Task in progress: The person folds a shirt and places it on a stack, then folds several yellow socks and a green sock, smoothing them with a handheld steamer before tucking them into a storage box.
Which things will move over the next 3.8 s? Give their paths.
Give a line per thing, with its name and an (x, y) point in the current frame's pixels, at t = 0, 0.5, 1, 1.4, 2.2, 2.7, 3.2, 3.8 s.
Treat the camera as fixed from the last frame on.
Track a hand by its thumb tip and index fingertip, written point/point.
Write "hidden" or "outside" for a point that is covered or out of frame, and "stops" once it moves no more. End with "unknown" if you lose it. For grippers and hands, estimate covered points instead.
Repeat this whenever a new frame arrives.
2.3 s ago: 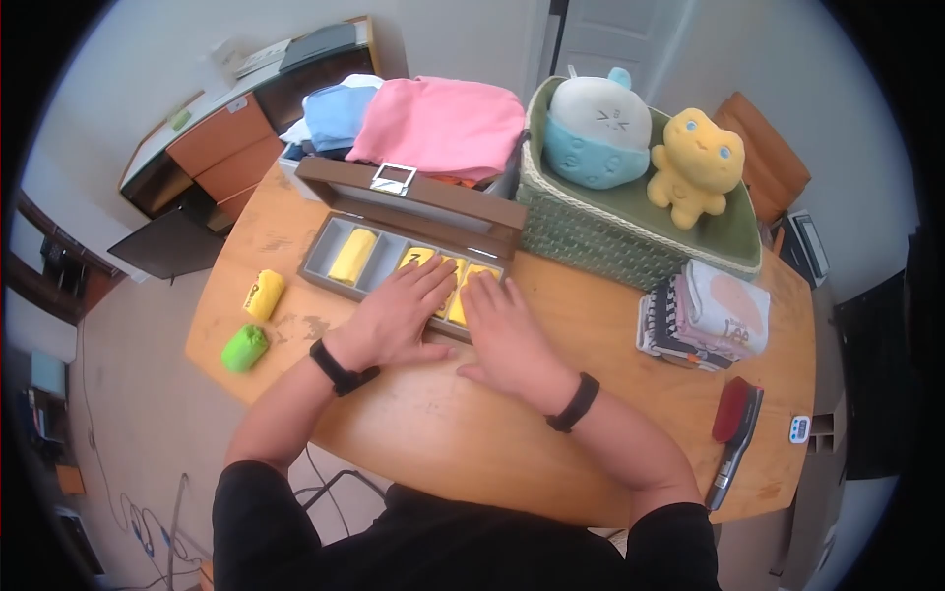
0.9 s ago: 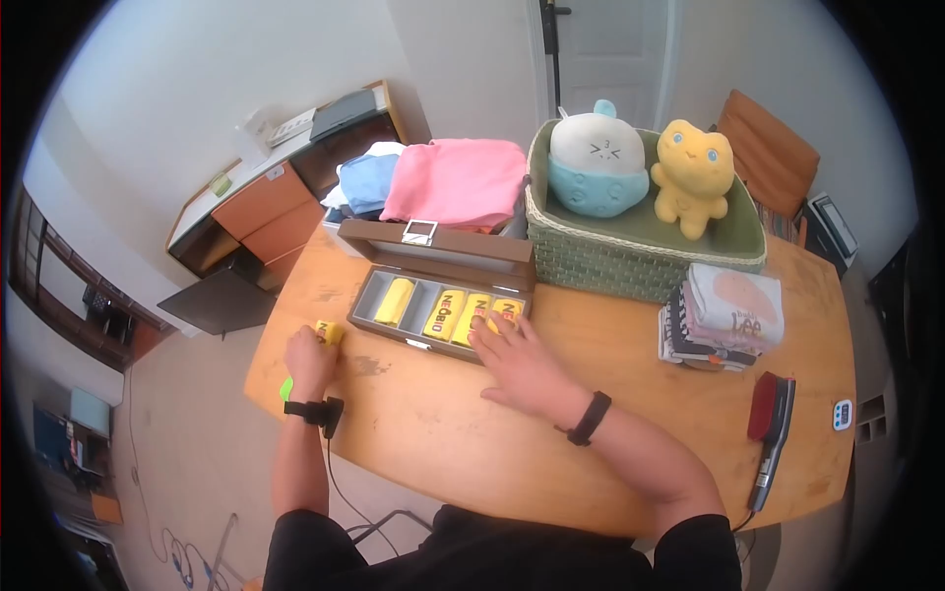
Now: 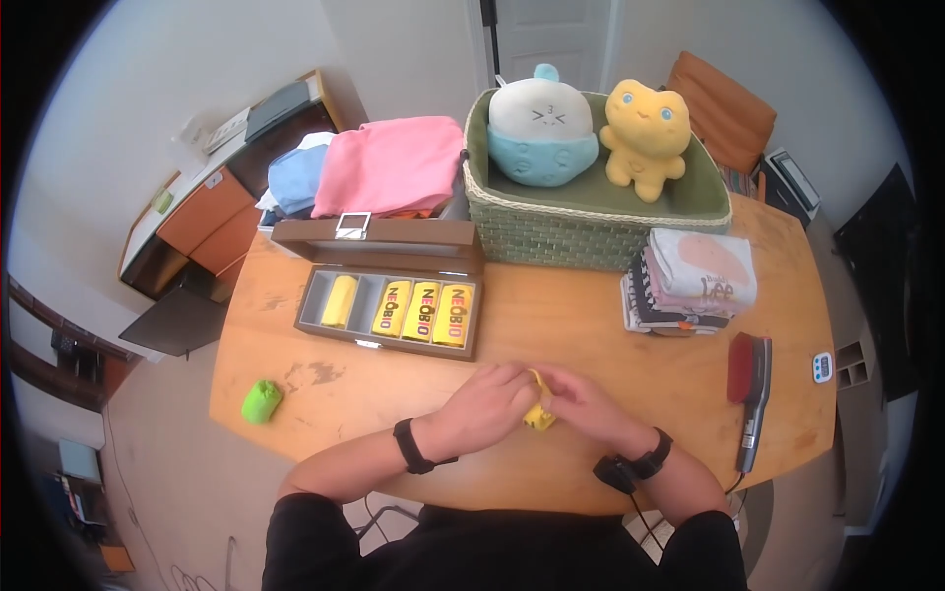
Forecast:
yellow NEOBIO socks: (539, 406) (550, 411) (552, 406) (574, 391) (566, 390) (570, 392) (564, 393) (578, 395)
left hand: (522, 414)/(531, 397) (534, 422)/(539, 401) (531, 420)/(535, 396) (515, 441)/(516, 428) (514, 445)/(522, 428) (516, 440)/(519, 426) (510, 409)/(511, 379) (520, 410)/(511, 400)
right hand: (540, 399)/(522, 374) (543, 411)/(530, 372) (548, 398)/(540, 384) (608, 389)/(607, 368) (562, 406)/(571, 390) (605, 381)/(611, 380) (602, 370)/(603, 343) (610, 376)/(617, 371)

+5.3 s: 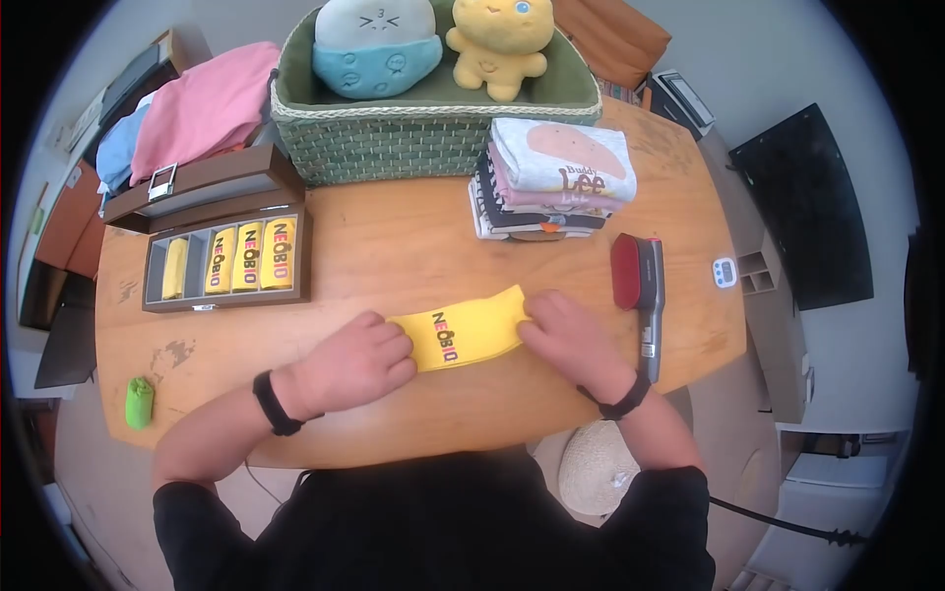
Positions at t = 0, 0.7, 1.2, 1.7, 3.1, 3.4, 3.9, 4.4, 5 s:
left hand: (390, 373)/(393, 368) (397, 354)/(400, 326) (397, 354)/(399, 329) (402, 343)/(393, 326) (391, 313)/(390, 319) (395, 307)/(393, 311) (403, 297)/(397, 309) (398, 285)/(387, 302) (392, 303)/(384, 303)
right hand: (539, 336)/(533, 330) (514, 320)/(519, 302) (512, 319)/(518, 303) (511, 312)/(515, 291) (509, 292)/(521, 296) (503, 289)/(519, 291) (507, 283)/(519, 302) (506, 280)/(520, 298) (523, 276)/(540, 285)

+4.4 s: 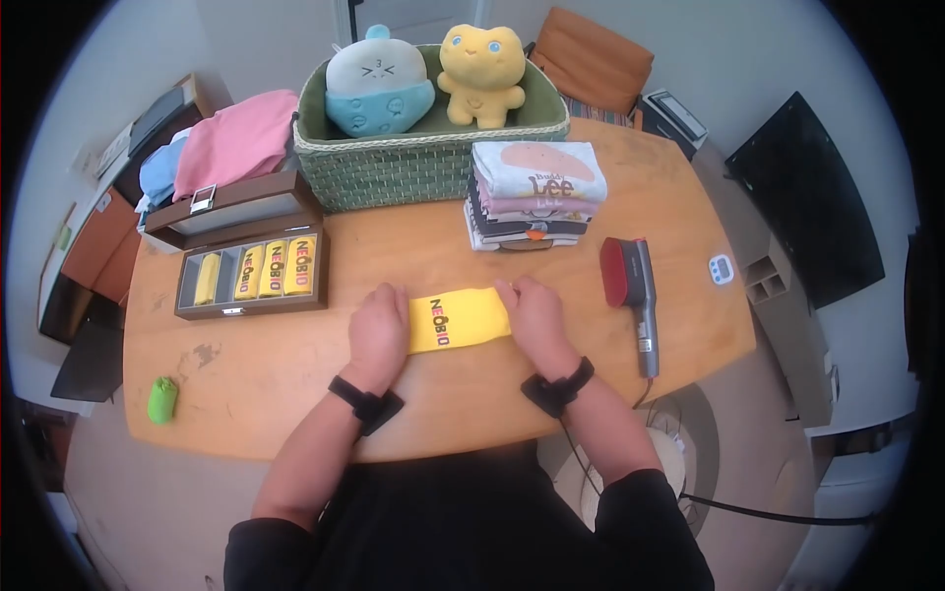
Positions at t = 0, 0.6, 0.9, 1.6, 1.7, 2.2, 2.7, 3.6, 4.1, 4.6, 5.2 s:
yellow NEOBIO socks: (456, 319) (463, 318) (466, 321) (472, 312) (470, 310) (472, 313) (458, 319) (451, 326) (464, 314) (458, 317) (474, 307)
gray and red handheld steamer: (633, 291) (633, 291) (633, 291) (633, 291) (633, 291) (639, 287) (518, 314) (467, 304) (439, 333) (533, 311) (560, 304)
left hand: (402, 289)/(393, 305) (398, 305)/(391, 306) (404, 325)/(403, 315) (498, 379)/(494, 322) (501, 376)/(494, 323) (510, 383)/(512, 325) (449, 404)/(452, 339) (413, 414)/(414, 363) (413, 413)/(415, 365) (420, 411)/(422, 361) (473, 386)/(485, 327)
right hand: (497, 282)/(513, 300) (515, 281)/(533, 289) (508, 281)/(527, 291) (528, 291)/(543, 293) (564, 294)/(579, 288) (632, 336)/(646, 331) (553, 378)/(562, 334) (512, 365)/(509, 321) (496, 392)/(492, 347) (567, 376)/(572, 331) (582, 372)/(597, 329)

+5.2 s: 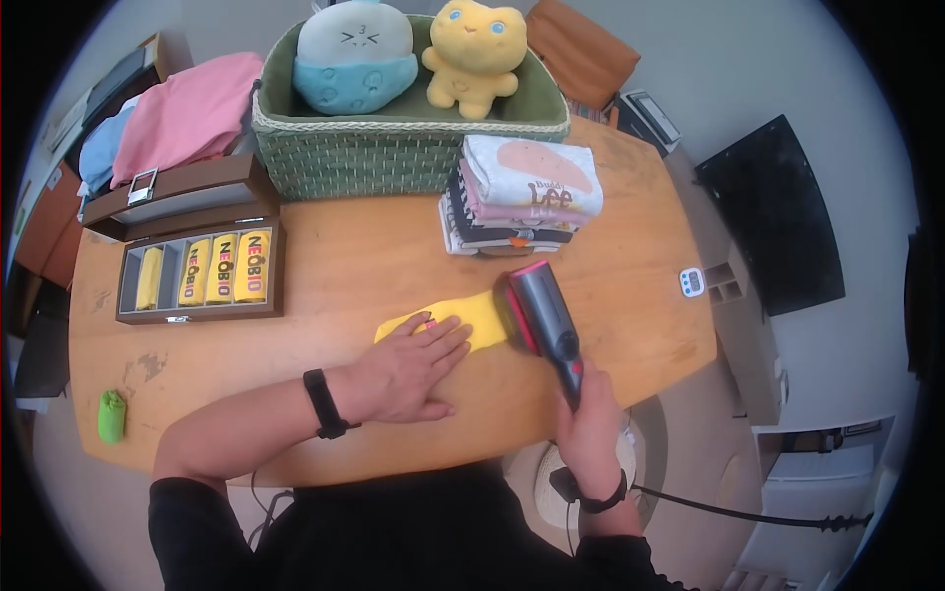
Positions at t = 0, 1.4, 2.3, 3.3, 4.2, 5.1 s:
yellow NEOBIO socks: (450, 321) (460, 325) (455, 327) (428, 332) (429, 331) (475, 341)
gray and red handheld steamer: (543, 322) (588, 318) (611, 308) stops
left hand: (449, 408)/(462, 342) (404, 393)/(427, 365) (399, 355)/(410, 340) (389, 318)/(378, 302) (387, 316)/(375, 297) (457, 351)/(449, 327)
right hand: (563, 394)/(582, 352) (591, 381)/(608, 358) (475, 361)/(470, 327) (476, 358)/(471, 340) (477, 365)/(462, 333) (499, 347)/(497, 320)

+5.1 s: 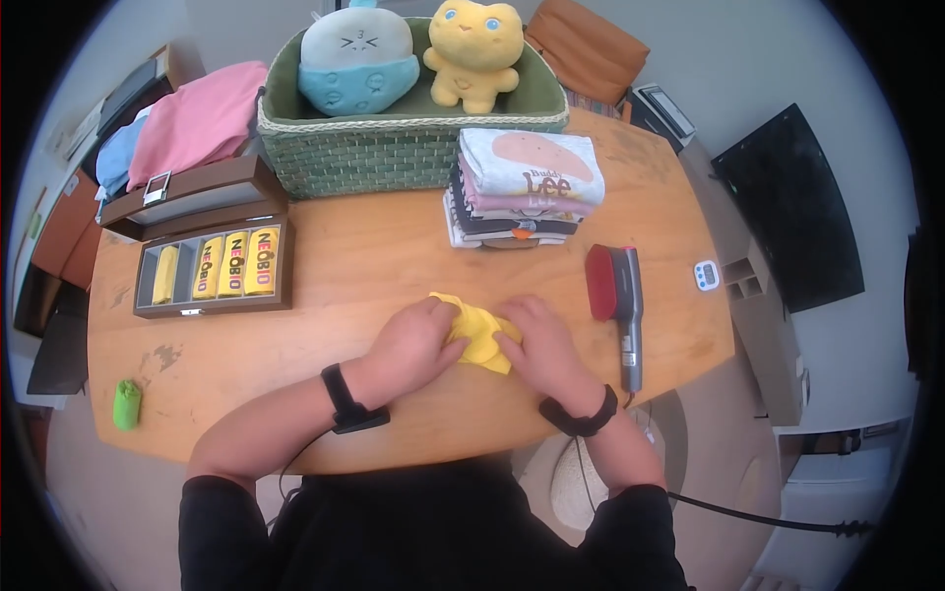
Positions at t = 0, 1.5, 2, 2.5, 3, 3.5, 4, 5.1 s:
yellow NEOBIO socks: (477, 332) (461, 352) (446, 334) (447, 331) (448, 336) (449, 333) (453, 333) (471, 320)
left hand: (459, 342)/(451, 318) (427, 339)/(430, 333) (430, 315)/(426, 314) (432, 328)/(427, 321) (442, 337)/(435, 340) (431, 337)/(436, 314) (441, 333)/(439, 314) (468, 357)/(468, 331)
right hand: (502, 338)/(499, 311) (493, 374)/(481, 364) (458, 340)/(459, 329) (450, 329)/(463, 316) (457, 334)/(467, 331) (468, 359)/(459, 334) (468, 357)/(471, 343) (487, 341)/(492, 335)

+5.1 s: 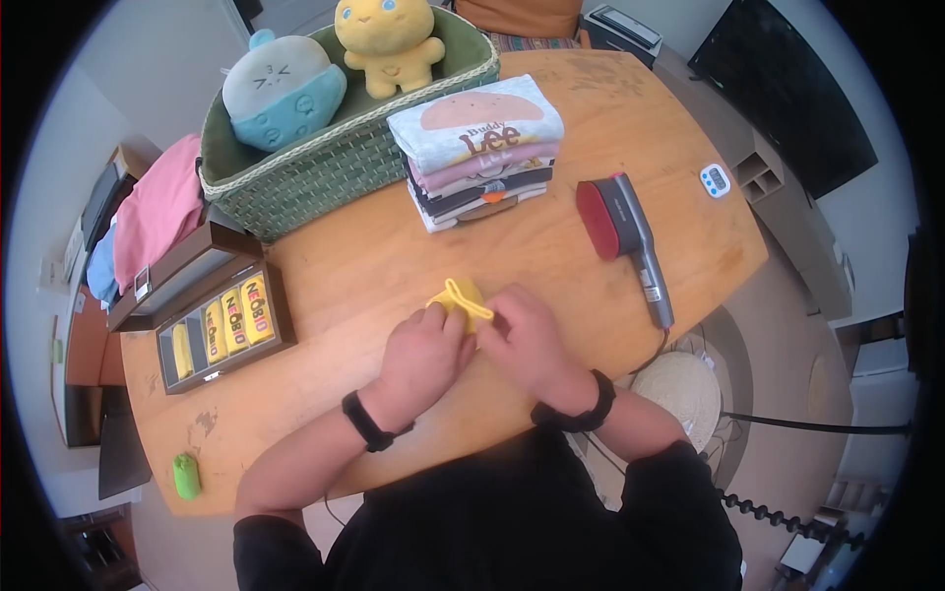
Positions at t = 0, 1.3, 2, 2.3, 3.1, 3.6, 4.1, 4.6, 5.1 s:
left hand: (472, 341)/(464, 315) (429, 301)/(426, 297) (420, 286)/(423, 286) (417, 284)/(421, 285) (437, 319)/(435, 310) (446, 352)/(468, 321) (453, 362)/(473, 335) (454, 361)/(478, 335) (456, 372)/(470, 355)
right hand: (483, 320)/(488, 312) (479, 327)/(483, 310) (470, 334)/(479, 324) (464, 323)/(480, 325) (471, 322)/(478, 319) (479, 314)/(484, 313) (488, 329)/(494, 333) (484, 298)/(495, 308) (448, 351)/(462, 350)

